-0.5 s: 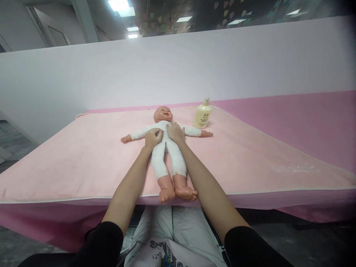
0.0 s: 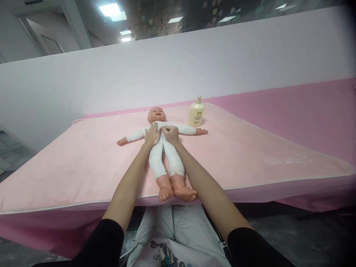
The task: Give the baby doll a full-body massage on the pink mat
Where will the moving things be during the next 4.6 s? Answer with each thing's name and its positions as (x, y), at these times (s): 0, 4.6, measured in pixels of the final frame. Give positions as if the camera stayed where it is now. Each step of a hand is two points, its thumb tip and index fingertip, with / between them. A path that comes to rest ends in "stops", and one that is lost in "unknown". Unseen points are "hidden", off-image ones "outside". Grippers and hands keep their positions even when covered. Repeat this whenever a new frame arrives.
left hand: (160, 129)/(159, 123) (140, 125)/(132, 121)
right hand: (163, 127)/(160, 129) (182, 120)/(189, 115)

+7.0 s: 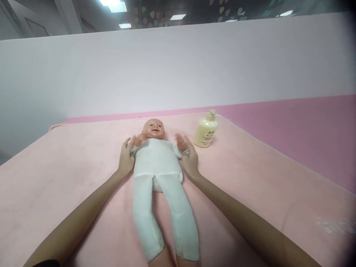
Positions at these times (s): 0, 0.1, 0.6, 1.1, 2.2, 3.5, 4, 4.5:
left hand: (135, 151)/(135, 137) (136, 153)/(144, 142) (135, 151)/(128, 135) (132, 152)/(134, 137) (128, 148)/(118, 136) (133, 152)/(136, 137) (133, 152)/(134, 137) (134, 152)/(141, 141)
right hand: (184, 154)/(183, 139) (180, 156)/(172, 142) (182, 149)/(187, 146) (183, 146)/(188, 140) (189, 147)/(199, 140) (179, 148)/(181, 140) (178, 153)/(176, 143) (179, 152)/(176, 146)

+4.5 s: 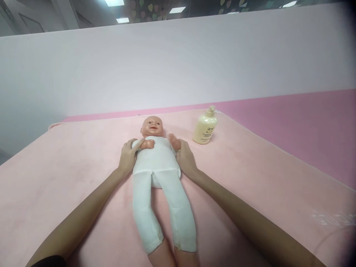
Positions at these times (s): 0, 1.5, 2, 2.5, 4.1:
right hand: (178, 148)/(176, 143) (189, 142)/(196, 142) (177, 151)/(171, 143) (179, 146)/(181, 139) (190, 152)/(189, 147)

